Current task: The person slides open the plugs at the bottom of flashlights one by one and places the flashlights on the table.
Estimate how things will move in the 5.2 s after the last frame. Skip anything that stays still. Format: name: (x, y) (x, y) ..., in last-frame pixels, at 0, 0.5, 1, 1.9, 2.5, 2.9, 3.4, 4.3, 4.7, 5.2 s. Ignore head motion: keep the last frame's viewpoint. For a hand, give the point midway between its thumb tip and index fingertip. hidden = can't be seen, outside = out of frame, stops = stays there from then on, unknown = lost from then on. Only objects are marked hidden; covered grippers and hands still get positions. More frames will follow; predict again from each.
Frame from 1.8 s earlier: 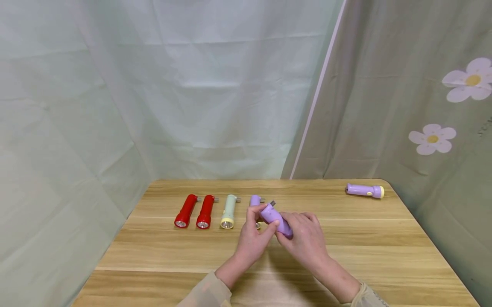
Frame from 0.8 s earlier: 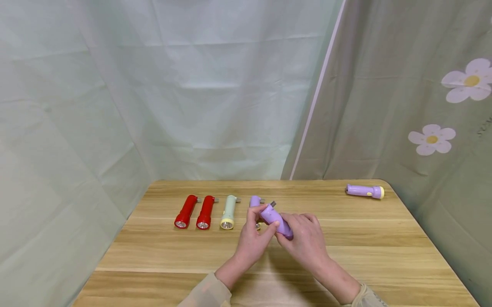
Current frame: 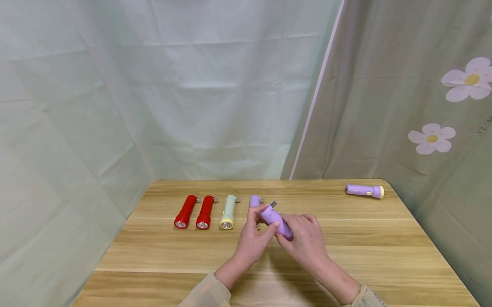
purple flashlight with yellow rim: (278, 223) (278, 223) (278, 223) (278, 222) (283, 218) (285, 215) (287, 211) (285, 207) (283, 208) (282, 211)
left hand: (265, 215) (265, 215) (265, 215) (266, 213) (268, 211) (261, 213) (254, 228) (253, 245) (257, 246) (259, 251)
right hand: (271, 226) (271, 226) (271, 226) (269, 226) (273, 222) (276, 219) (278, 215) (275, 209) (274, 212) (273, 213)

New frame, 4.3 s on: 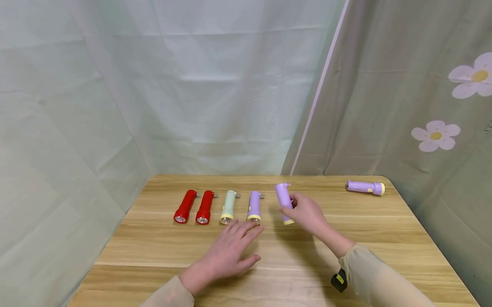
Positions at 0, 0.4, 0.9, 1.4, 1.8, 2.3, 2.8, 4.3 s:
right hand: (276, 205) (274, 209) (273, 210) (272, 209) (272, 210) (274, 208) (279, 205) (348, 199)

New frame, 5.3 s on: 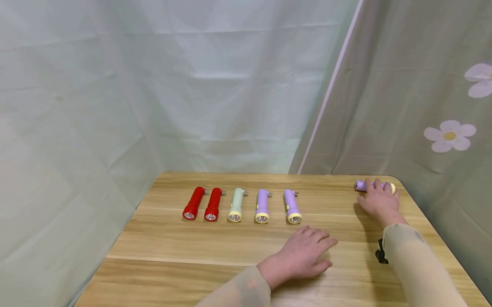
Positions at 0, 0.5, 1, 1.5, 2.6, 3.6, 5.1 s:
purple flashlight with yellow rim: (374, 186) (374, 186) (374, 187) (372, 192) (356, 210) (356, 210) (321, 215)
left hand: (327, 253) (328, 254) (329, 256) (326, 257) (313, 260) (317, 261) (285, 222)
right hand: (357, 188) (360, 188) (360, 188) (359, 193) (348, 207) (349, 213) (313, 220)

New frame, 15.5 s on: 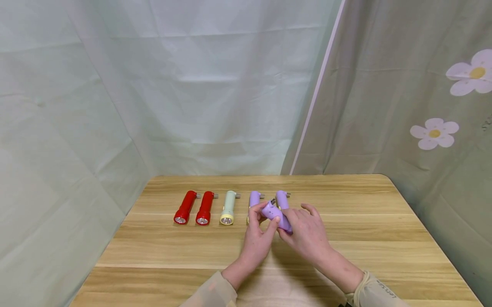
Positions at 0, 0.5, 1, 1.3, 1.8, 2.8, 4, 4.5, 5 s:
purple flashlight with yellow rim: (278, 217) (278, 217) (278, 217) (278, 217) (278, 218) (280, 216) (299, 202) (310, 200) (312, 199)
left hand: (265, 212) (265, 212) (265, 212) (265, 212) (265, 212) (267, 209) (272, 218) (265, 232) (267, 245)
right hand: (273, 222) (273, 223) (273, 223) (273, 223) (272, 223) (275, 221) (293, 208) (301, 205) (305, 200)

